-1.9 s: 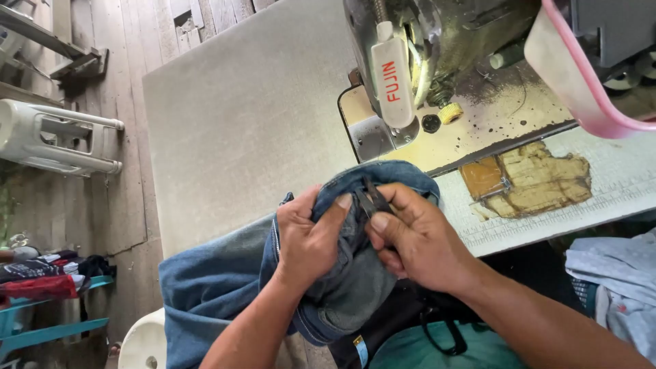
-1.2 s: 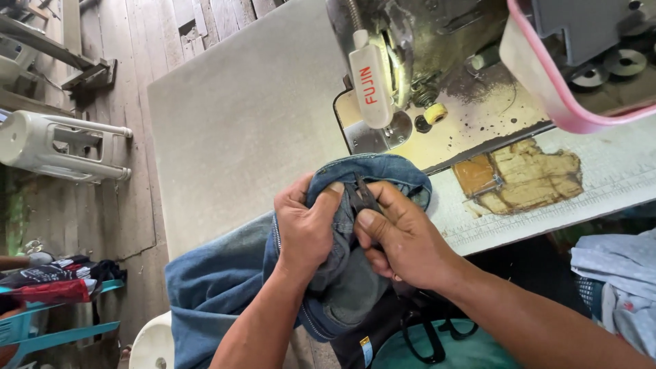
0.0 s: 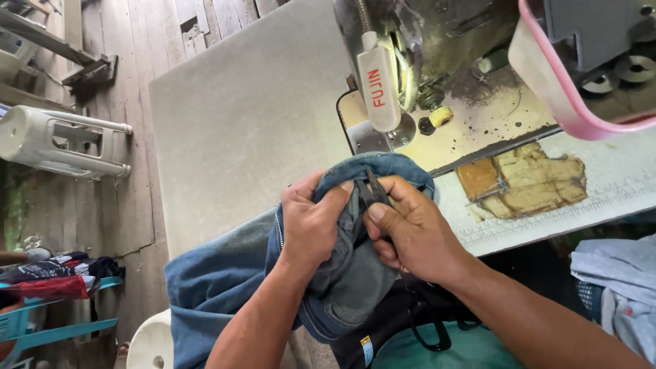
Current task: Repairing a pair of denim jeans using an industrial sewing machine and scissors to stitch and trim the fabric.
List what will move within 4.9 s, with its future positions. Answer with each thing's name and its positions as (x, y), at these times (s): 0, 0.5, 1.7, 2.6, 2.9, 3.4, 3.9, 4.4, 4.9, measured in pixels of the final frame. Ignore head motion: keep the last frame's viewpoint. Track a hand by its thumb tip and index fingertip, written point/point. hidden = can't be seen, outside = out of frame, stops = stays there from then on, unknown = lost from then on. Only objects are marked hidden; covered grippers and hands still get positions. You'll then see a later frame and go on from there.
blue denim jeans: (320, 277) (311, 272) (311, 256) (310, 273) (309, 267) (289, 274) (287, 276) (282, 278) (286, 294)
black scissors: (408, 279) (407, 285) (456, 292) (409, 294) (433, 295) (552, 145) (593, 121) (540, 134) (540, 134)
left hand: (343, 182)/(349, 180) (340, 174)/(349, 170) (326, 174)/(333, 161) (348, 189)/(348, 180) (334, 183)/(343, 180) (326, 183)/(315, 203) (320, 174)/(304, 201) (336, 207)/(324, 204) (335, 230)/(341, 152)
right hand: (374, 206)/(361, 197) (371, 206)/(360, 202) (408, 227)/(402, 229) (375, 216)/(370, 214) (380, 223)/(376, 221) (510, 150)/(499, 139) (479, 97)/(480, 66) (378, 221)/(349, 192) (360, 227)/(344, 198)

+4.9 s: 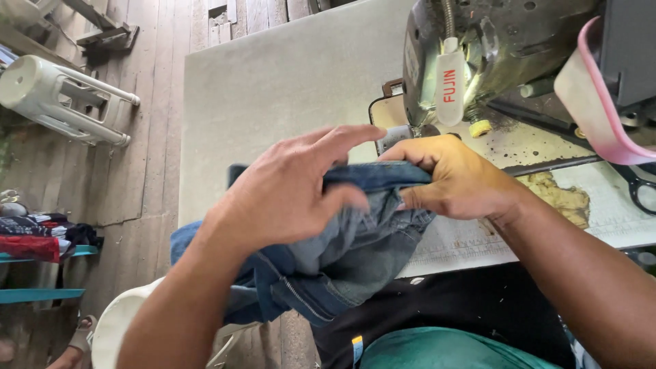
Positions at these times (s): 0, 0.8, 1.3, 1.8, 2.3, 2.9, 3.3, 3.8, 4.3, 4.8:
blue denim jeans: (313, 254) (322, 261) (318, 260) (323, 258) (308, 260) (307, 264) (321, 275) (317, 278) (311, 272) (303, 274)
left hand: (372, 199)/(389, 132) (364, 160)/(376, 168) (370, 163)/(358, 186) (340, 181)/(348, 177) (329, 186)/(337, 186) (347, 191)/(357, 168) (356, 195)/(379, 183) (356, 195)/(364, 205) (379, 228)/(367, 149) (355, 241)/(321, 223)
right hand: (387, 206)/(374, 179) (382, 199)/(397, 192) (380, 203)/(398, 195) (376, 181)/(376, 152) (380, 186)/(368, 193) (378, 195)/(382, 183) (379, 195)/(374, 155) (377, 209)/(367, 166) (378, 201)/(374, 161) (373, 220)/(353, 173)

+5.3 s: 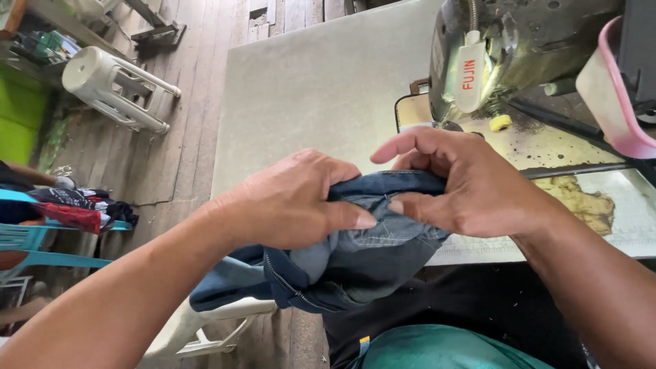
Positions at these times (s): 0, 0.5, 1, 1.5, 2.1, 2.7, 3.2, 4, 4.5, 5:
blue denim jeans: (323, 254) (337, 261) (328, 251) (324, 249) (335, 254) (282, 226) (289, 220) (288, 206) (300, 234) (284, 256)
left hand: (369, 217)/(337, 218) (399, 213)/(348, 210) (372, 176)/(340, 191) (363, 171)/(349, 183) (374, 182)/(362, 175) (376, 204)/(376, 209) (389, 210)/(398, 212) (375, 194)/(375, 186) (301, 201)/(301, 196) (213, 239)/(193, 232)
right hand: (394, 206)/(375, 164) (393, 195)/(382, 170) (395, 172)/(400, 169) (384, 184)/(401, 161) (407, 174)/(393, 171) (389, 210)/(387, 208) (423, 203)/(418, 216) (427, 209)/(419, 202) (402, 225)/(407, 198) (413, 259)/(400, 241)

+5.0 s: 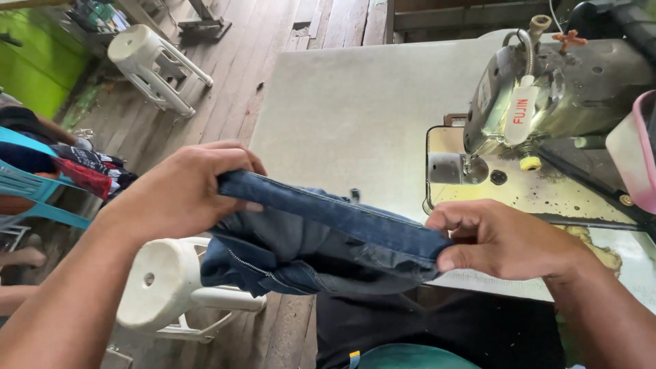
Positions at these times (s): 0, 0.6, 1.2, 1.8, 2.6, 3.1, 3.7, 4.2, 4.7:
blue denim jeans: (318, 238) (301, 247) (93, 266) (333, 160) (347, 168) (359, 170) (362, 177) (358, 180) (357, 171)
left hand: (257, 210)/(241, 199) (207, 301)/(209, 288) (265, 208)/(262, 191) (436, 145)/(444, 122) (449, 181)/(455, 144) (468, 194)/(465, 155) (483, 177)/(468, 158) (480, 184)/(465, 154) (480, 178)/(469, 153)
right hand: (436, 264)/(423, 248) (416, 279)/(405, 272) (188, 292)/(187, 277) (490, 236)/(476, 222) (477, 188)/(483, 182) (507, 216)/(517, 205) (525, 210)/(537, 213) (521, 210)/(532, 213) outside/(622, 180)

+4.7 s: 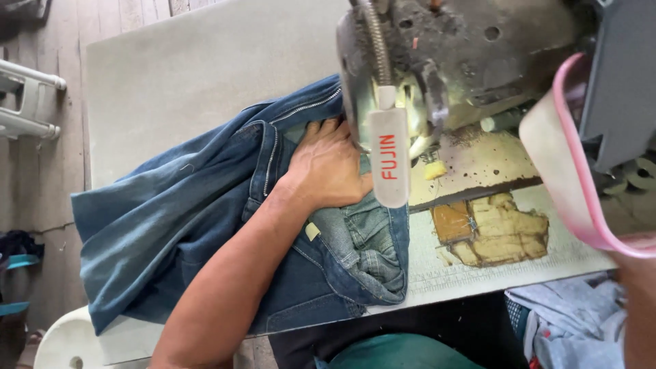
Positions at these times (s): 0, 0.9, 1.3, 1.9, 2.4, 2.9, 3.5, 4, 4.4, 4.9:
blue denim jeans: (241, 205) (249, 220) (251, 219) (251, 237) (246, 235) stops
left hand: (388, 170)/(371, 133) (389, 318)/(375, 240) (369, 288)/(369, 294) (392, 304)/(376, 287) (384, 275)/(376, 265) (370, 213)/(369, 200) (373, 205)/(364, 220) (378, 210)/(371, 221) (372, 215)/(375, 224) (375, 201)/(384, 203)
right hand: (612, 189)/(542, 163) (438, 161)/(451, 161) (434, 164)/(436, 166) (515, 345)/(477, 288) (419, 285)/(405, 279) (412, 262)/(397, 247) (393, 207)/(411, 219) (399, 207)/(410, 219) (410, 257)/(396, 242) (402, 248)/(397, 232)

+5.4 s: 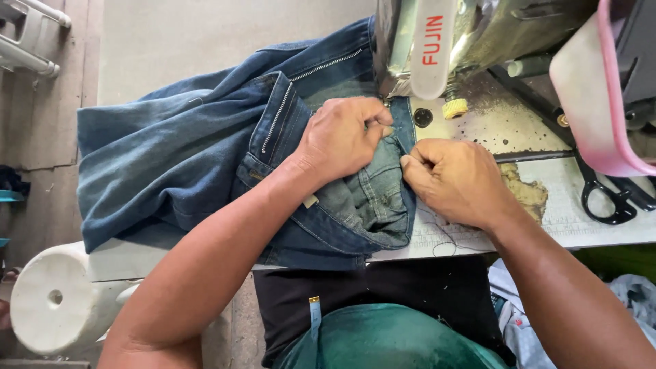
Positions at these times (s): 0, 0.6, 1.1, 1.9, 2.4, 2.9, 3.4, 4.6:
blue denim jeans: (248, 159) (253, 161) (250, 157) (254, 158) (253, 157) (259, 155) (261, 151) (272, 148)
left hand: (381, 127)/(388, 127) (385, 130)/(381, 135) (387, 134)/(389, 137) (385, 136)/(389, 140) (385, 125)/(384, 132) (389, 136)/(390, 138) (388, 130)/(388, 130) (413, 196)/(408, 167)
right hand: (410, 159)/(425, 179) (414, 155)/(419, 174) (412, 153)/(418, 171) (412, 153)/(414, 170) (424, 232)/(394, 205) (441, 207)/(403, 205) (440, 209)/(402, 207) (435, 211)/(406, 203)

